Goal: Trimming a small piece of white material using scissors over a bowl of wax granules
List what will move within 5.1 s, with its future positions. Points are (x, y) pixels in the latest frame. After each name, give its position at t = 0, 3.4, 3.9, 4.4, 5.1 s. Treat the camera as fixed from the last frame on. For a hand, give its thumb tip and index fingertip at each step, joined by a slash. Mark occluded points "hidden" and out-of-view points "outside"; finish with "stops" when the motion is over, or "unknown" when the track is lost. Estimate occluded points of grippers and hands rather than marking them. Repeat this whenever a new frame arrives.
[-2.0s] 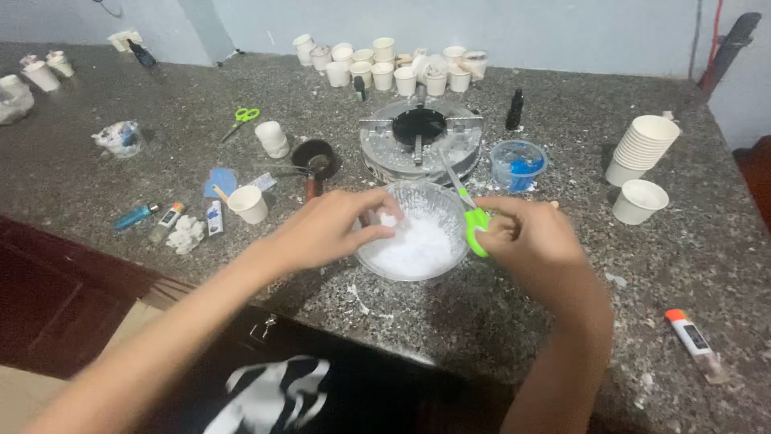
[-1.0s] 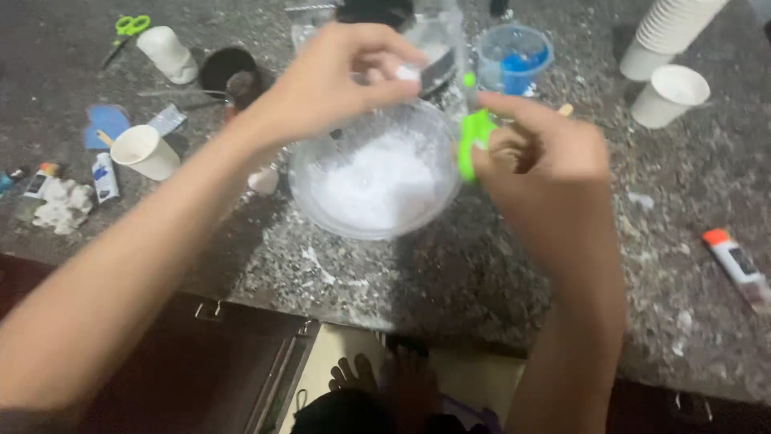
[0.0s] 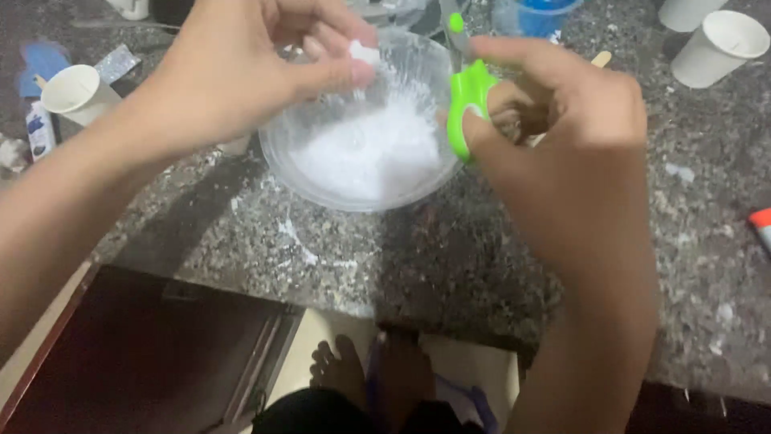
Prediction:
green-handled scissors: (459, 42) (371, 81) (362, 49) outside outside
small white wax piece: (364, 54) hidden hidden hidden (338, 25)
left hand: (373, 72)/(368, 47) (354, 29)/(326, 95) (351, 1)/(310, 75) outside/(312, 39) (333, 33)/(361, 28)
right hand: (478, 120)/(457, 48) (463, 146)/outside (392, 120)/(396, 91) (427, 64)/(429, 38) (463, 70)/(476, 63)

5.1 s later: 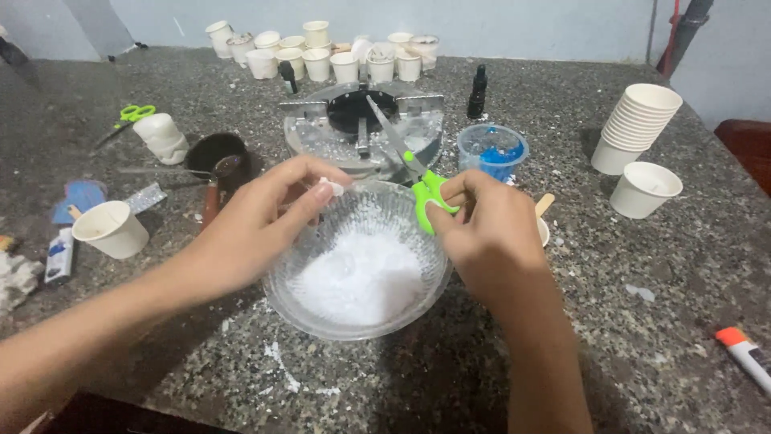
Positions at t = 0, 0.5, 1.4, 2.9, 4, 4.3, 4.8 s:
green-handled scissors: (410, 159) (388, 124) (410, 178) (400, 193) (408, 210) (412, 212) (400, 211)
small white wax piece: (333, 187) (316, 164) (349, 182) (330, 185) (335, 215) (337, 221) (337, 214)
left hand: (328, 194)/(350, 187) (314, 169)/(330, 165) (344, 196)/(355, 182) (320, 191)/(344, 197) (335, 223)/(341, 218) stops
right hand: (430, 212)/(440, 207) (423, 178)/(420, 170) (445, 215)/(451, 210) (443, 223)/(440, 190) (453, 220)/(449, 201) (461, 215)/(457, 204) (447, 229)/(445, 202)

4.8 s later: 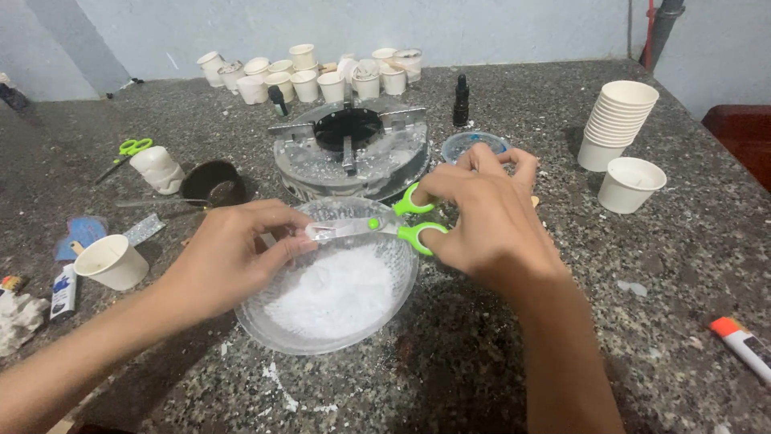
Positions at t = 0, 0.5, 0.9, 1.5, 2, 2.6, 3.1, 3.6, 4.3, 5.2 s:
right hand: (422, 238)/(419, 213) (423, 248)/(424, 219) (425, 249)/(418, 220) (423, 248)/(422, 222) (421, 246)/(420, 230) (429, 246)/(427, 233) (421, 254)/(425, 234) (423, 254)/(427, 232) (435, 242)/(435, 232) (428, 252)/(428, 232)

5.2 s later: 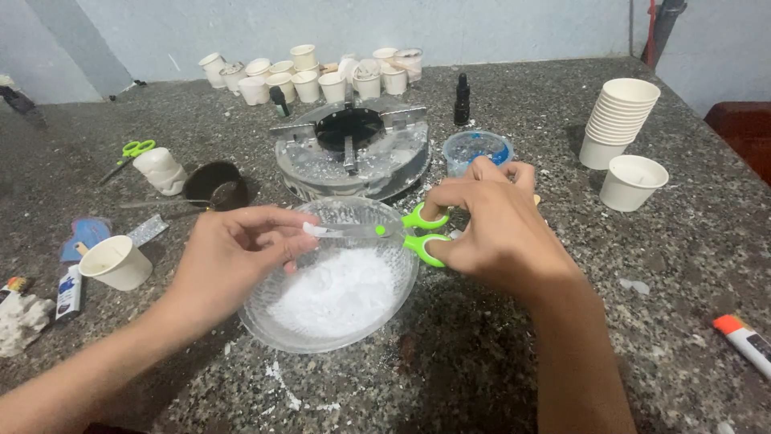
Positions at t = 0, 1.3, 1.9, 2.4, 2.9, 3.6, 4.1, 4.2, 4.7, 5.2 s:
green-handled scissors: (382, 230) (380, 231) (379, 236) (381, 237) (384, 238) (398, 217) (388, 224) stops
left hand: (313, 245)/(317, 224) (317, 246)/(306, 232) (318, 248)/(308, 234) (317, 250)/(309, 238) (322, 256)/(313, 241) (309, 237)/(317, 216) (303, 225)/(326, 209) (305, 225)/(326, 213) (308, 224)/(334, 218) (314, 236)/(332, 222)
right hand: (428, 252)/(428, 232) (420, 264)/(427, 243) (421, 269)/(426, 254) (426, 267)/(430, 256) (429, 263)/(436, 256) (439, 239)/(437, 217) (431, 247)/(426, 218) (429, 247)/(425, 218) (432, 248)/(429, 229) (433, 250)/(427, 228)

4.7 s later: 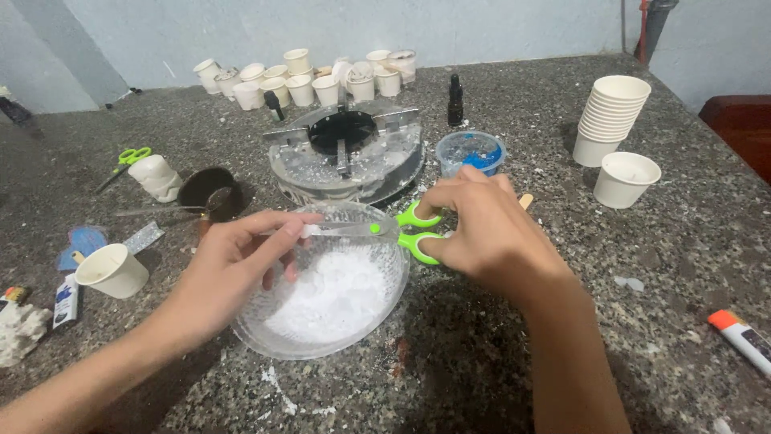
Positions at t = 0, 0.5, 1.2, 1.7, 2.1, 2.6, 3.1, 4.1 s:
small white wax piece: (310, 230) (307, 232) (308, 236) (307, 230) (308, 227) (303, 224) (304, 229) (293, 224)
left hand: (297, 228)/(325, 221) (304, 240)/(323, 226) (303, 239)/(322, 226) (305, 239)/(313, 227) (303, 240)/(314, 218) (306, 244)/(312, 210) stops
right hand: (423, 250)/(420, 230) (425, 251)/(418, 230) (425, 252)/(418, 232) (412, 257)/(415, 237) (415, 254)/(418, 234) (407, 262)/(416, 240) (417, 257)/(424, 248) (417, 261)/(420, 248)

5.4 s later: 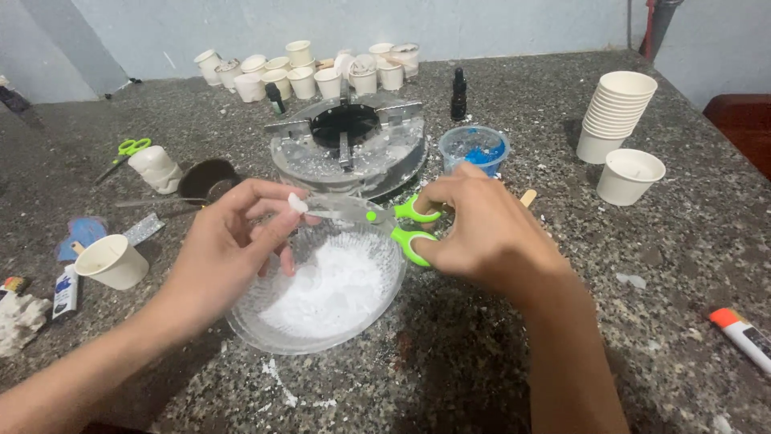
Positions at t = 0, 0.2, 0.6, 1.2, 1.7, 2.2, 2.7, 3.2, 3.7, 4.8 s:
white wax chunk: hidden hidden hidden (307, 247) (301, 220) (304, 221) (300, 229) (298, 220) (296, 228) (285, 204)
left hand: (296, 217)/(306, 201) (295, 222)/(318, 221) (306, 300)/(313, 271) (303, 269)/(321, 239) (297, 239)/(311, 209) (301, 239)/(314, 210) (299, 252)/(312, 204) (296, 244)/(306, 201) (294, 251)/(303, 202) (289, 226)/(300, 185)
right hand: (417, 250)/(418, 223) (430, 239)/(429, 216) (428, 234)/(430, 213) (422, 243)/(424, 208) (416, 254)/(420, 220) (410, 259)/(419, 231) (420, 255)/(424, 225) (413, 259)/(414, 215) (419, 256)/(419, 215) (408, 244)/(403, 187)

